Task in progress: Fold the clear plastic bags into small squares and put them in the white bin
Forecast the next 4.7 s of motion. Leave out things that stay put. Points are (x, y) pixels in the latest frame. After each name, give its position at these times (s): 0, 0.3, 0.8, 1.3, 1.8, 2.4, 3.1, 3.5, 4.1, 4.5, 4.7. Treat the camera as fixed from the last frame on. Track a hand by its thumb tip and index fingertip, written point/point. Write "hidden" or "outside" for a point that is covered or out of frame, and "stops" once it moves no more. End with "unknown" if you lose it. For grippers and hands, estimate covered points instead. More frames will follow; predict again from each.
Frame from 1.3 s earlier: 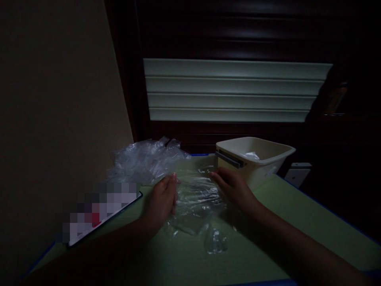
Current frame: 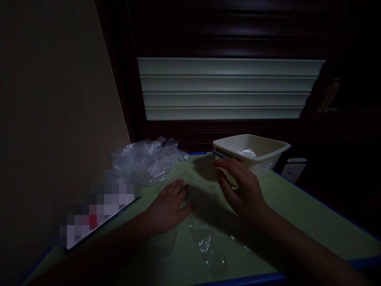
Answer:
clear plastic glove-shaped bag: (199, 216) (199, 215) (199, 208) (197, 208) (199, 207) (192, 206) (197, 207) (193, 207) (196, 211) stops
left hand: (191, 206)/(188, 188) (189, 205)/(185, 188) (190, 203)/(183, 187) (190, 203)/(182, 186) (191, 203)/(184, 186) (183, 196)/(182, 183) (186, 197)/(182, 183) (182, 198)/(179, 184) (172, 213)/(173, 194) (178, 219)/(181, 193) (177, 226)/(183, 198)
right hand: (215, 175)/(206, 168) (193, 202)/(188, 188) (208, 191)/(208, 182) (194, 203)/(194, 187) (225, 207)/(222, 189) (191, 202)/(193, 187) (227, 210)/(222, 192) (188, 196)/(183, 179) (190, 206)/(188, 189) stops

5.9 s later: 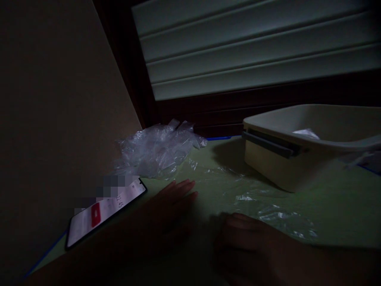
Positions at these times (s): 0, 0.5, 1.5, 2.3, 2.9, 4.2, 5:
left hand: (188, 231)/(199, 197) (199, 236)/(188, 238) (194, 220)/(183, 239) unknown
right hand: (216, 268)/outside (221, 223)/(223, 242) (225, 250)/(206, 232) (219, 215)/(209, 209) (225, 210)/(213, 195) (215, 258)/(196, 227) (217, 262)/(199, 218)

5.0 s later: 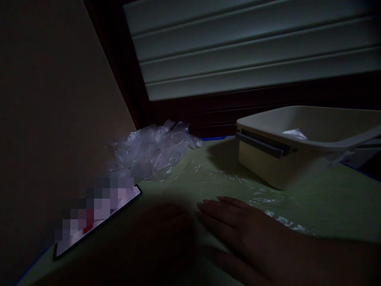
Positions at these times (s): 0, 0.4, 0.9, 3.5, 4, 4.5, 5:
left hand: (199, 243)/(192, 244) (199, 239)/(200, 224) (199, 235)/(196, 226) unknown
right hand: (213, 262)/(195, 219) (215, 215)/(215, 220) (230, 224)/(215, 221) (222, 228)/(216, 247) (223, 248)/(210, 245) (222, 249)/(203, 238) (217, 248)/(202, 235)

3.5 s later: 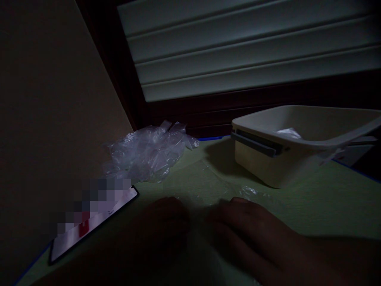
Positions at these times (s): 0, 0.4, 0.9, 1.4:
right hand: (218, 228)/(212, 247) (220, 248)/(206, 245) (219, 249)/(200, 238) (214, 248)/(199, 236)

